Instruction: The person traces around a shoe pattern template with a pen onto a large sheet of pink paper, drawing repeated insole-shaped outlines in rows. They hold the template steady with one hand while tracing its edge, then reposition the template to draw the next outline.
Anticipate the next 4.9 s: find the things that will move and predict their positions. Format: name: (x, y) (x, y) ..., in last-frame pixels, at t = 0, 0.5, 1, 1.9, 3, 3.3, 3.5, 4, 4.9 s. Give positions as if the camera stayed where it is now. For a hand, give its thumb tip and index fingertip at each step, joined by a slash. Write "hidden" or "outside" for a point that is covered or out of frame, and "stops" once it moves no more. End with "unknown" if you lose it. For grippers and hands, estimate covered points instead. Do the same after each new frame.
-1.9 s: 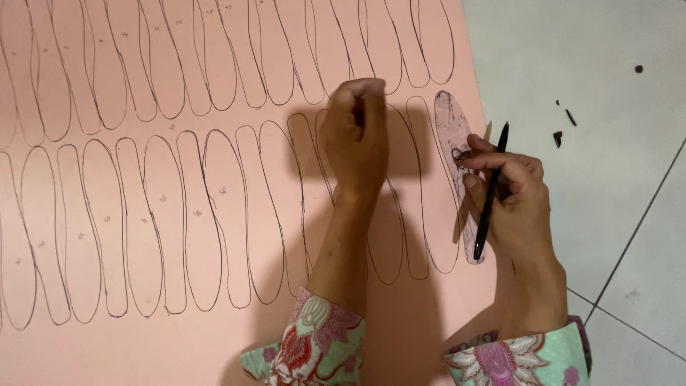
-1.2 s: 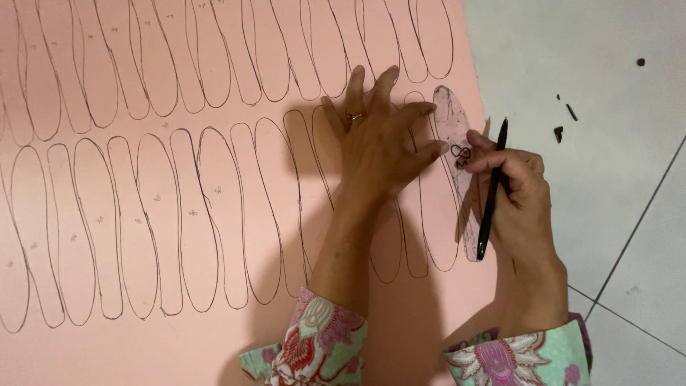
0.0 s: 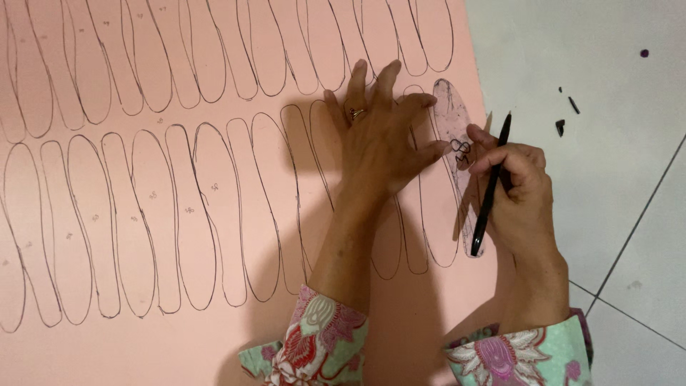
left hand: (446, 151)/(429, 105) (447, 152)/(428, 104) (448, 153)/(427, 104) (444, 141)/(426, 102) (373, 70)/(370, 122) (367, 76)/(381, 105) (369, 79)/(381, 96) (378, 76)/(380, 61) (420, 98)/(424, 84)
right hand: (482, 164)/(473, 170) (464, 167)/(473, 169) (467, 170)/(473, 173) (469, 171)/(474, 173) (468, 173)/(473, 174) (468, 168)/(474, 172) (471, 173)/(472, 174) (476, 166)/(480, 172) (475, 164)/(479, 167)

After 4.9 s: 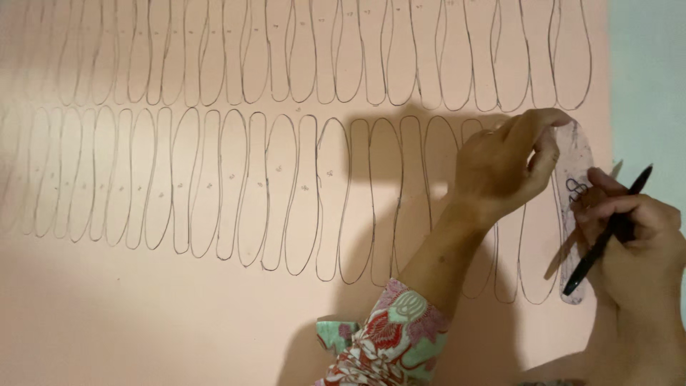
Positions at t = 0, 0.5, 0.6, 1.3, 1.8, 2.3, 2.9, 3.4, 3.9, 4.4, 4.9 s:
black pen: (608, 231) (590, 259) (588, 260) (586, 264) (604, 230) (585, 225) (596, 226) (612, 231) (607, 226) outside (680, 113)
left hand: (545, 135)/(555, 122) (545, 127)/(556, 118) (543, 126)/(555, 116) (537, 123)/(541, 111) (522, 111)/(525, 101) (514, 118)/(524, 109) (586, 219)/(588, 184) (583, 222)/(585, 183) (578, 220)/(580, 176) (573, 212)/(586, 174) (575, 224)/(586, 179)
right hand: (587, 213)/(592, 217) (580, 208)/(589, 206) (581, 210)/(590, 208) (572, 211)/(580, 207) (587, 218)/(596, 216) (569, 209)/(571, 210) (590, 206)/(590, 211) (596, 201)/(599, 205) (597, 191)/(585, 192) outside/(661, 158) (607, 104)/(624, 114)

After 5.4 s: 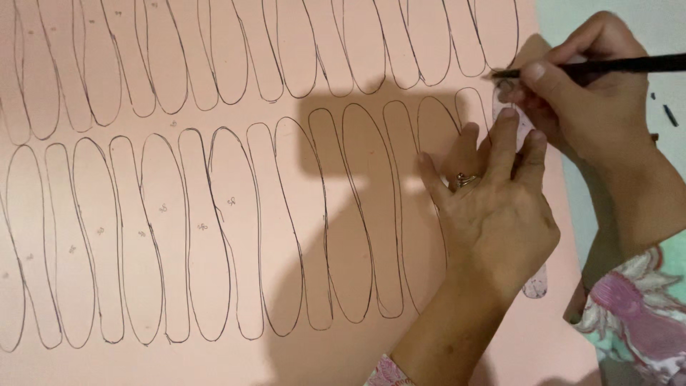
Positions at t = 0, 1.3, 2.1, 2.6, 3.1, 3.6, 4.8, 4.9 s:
black pen: (600, 68) (578, 108) (580, 105) (639, 66) (630, 36) (614, 60) (606, 65) (606, 63)
right hand: (535, 61)/(555, 62) (512, 100)/(515, 88) (534, 101)/(517, 85) (562, 51)/(557, 22) (556, 44)/(568, 53) (532, 66)/(560, 61) (518, 69)/(549, 77) (521, 69)/(550, 73)

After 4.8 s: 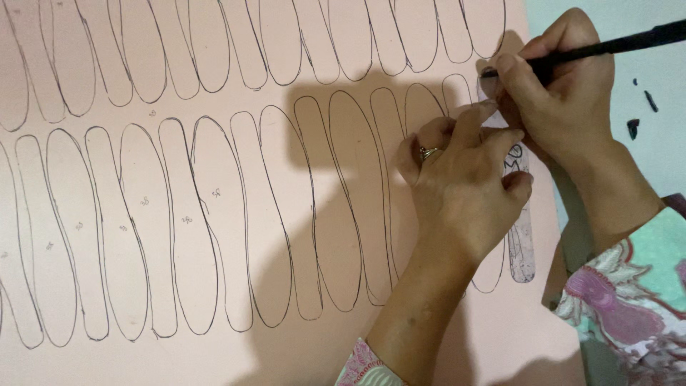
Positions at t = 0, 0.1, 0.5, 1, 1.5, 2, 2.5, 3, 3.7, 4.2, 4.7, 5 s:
black pen: (590, 51) (590, 49) (594, 45) (602, 40) (618, 60) (648, 99) (661, 148) (663, 185) (674, 247) (611, 251) (671, 208) (663, 212)
left hand: (518, 179)/(514, 139) (519, 179)/(515, 139) (517, 180)/(514, 138) (518, 180)/(519, 137) (518, 180)/(519, 138) (515, 180)/(516, 138) (518, 180)/(515, 138) (520, 178)/(518, 135) (514, 178)/(514, 136) (508, 201)/(512, 135) (507, 211)/(516, 133) (510, 212)/(515, 134)
right hand: (505, 56)/(534, 63) (507, 55)/(536, 60) (522, 45)/(544, 54) (545, 50)/(560, 59) (562, 67)/(579, 82) (563, 107)/(581, 121) (564, 147)/(583, 160) (558, 180)/(578, 186) (571, 199)/(593, 196) (516, 212)/(550, 192) (573, 168)/(598, 180) (562, 171)/(592, 184)

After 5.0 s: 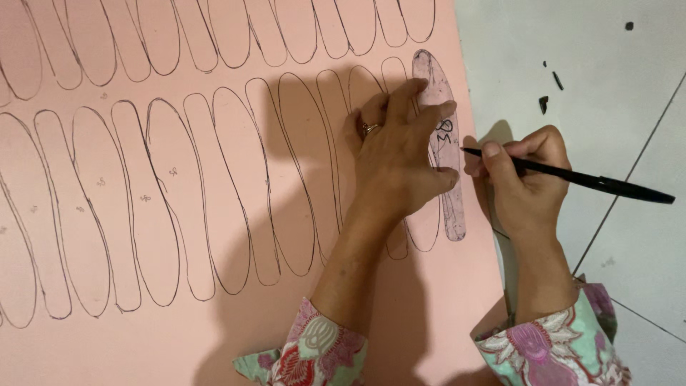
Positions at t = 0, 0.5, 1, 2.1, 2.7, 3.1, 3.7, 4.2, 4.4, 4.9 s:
black pen: (568, 175) (565, 177) (564, 179) (572, 179) (572, 181) (573, 179) (574, 209) (571, 206) (569, 208) (558, 212)
left hand: (448, 182)/(449, 112) (448, 183)/(449, 112) (447, 181)/(449, 111) (445, 184)/(448, 111) (448, 187)/(453, 115) (448, 197)/(452, 112) (447, 204)/(452, 110) (451, 222)/(452, 108) (449, 228)/(452, 106) (444, 229)/(452, 107)
right hand: (492, 144)/(515, 155) (490, 143)/(510, 157) (490, 144)/(510, 160) (486, 178)/(506, 191) (488, 181)/(510, 189) (483, 183)/(508, 193) (485, 206)/(512, 218) (485, 224)/(507, 226) (483, 224)/(507, 226) (475, 233)/(498, 237)

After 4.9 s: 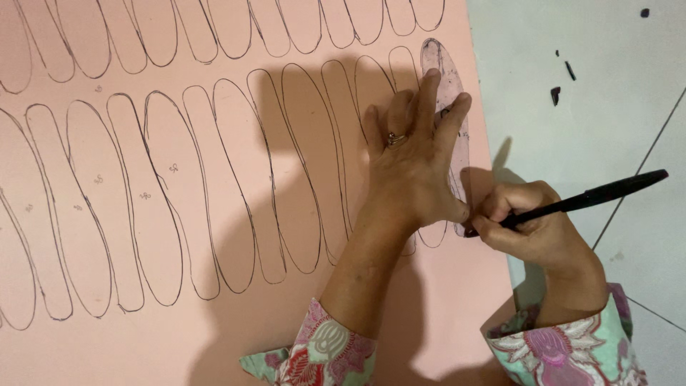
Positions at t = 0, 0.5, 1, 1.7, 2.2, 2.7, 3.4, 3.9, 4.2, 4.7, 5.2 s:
black pen: (567, 205) (566, 208) (571, 207) (583, 196) (584, 197) (560, 195) (566, 203) (555, 205) (562, 199) (574, 199) (569, 208)
left hand: (451, 223)/(461, 98) (450, 221)/(462, 99) (451, 222)/(460, 97) (453, 225)/(460, 100) (451, 220)/(462, 100) (450, 219)/(463, 101) (446, 213)/(460, 100) (451, 215)/(461, 97) (455, 205)/(461, 101) (461, 214)/(464, 103) (454, 210)/(467, 102)
right hand: (481, 226)/(505, 230) (473, 222)/(496, 227) (484, 227)/(506, 230) (491, 200)/(516, 211) (497, 174)/(516, 189) (484, 152)/(508, 162) (498, 156)/(522, 164) (486, 170)/(513, 160) (487, 171)/(504, 175) (484, 208)/(522, 218) (472, 212)/(511, 221)

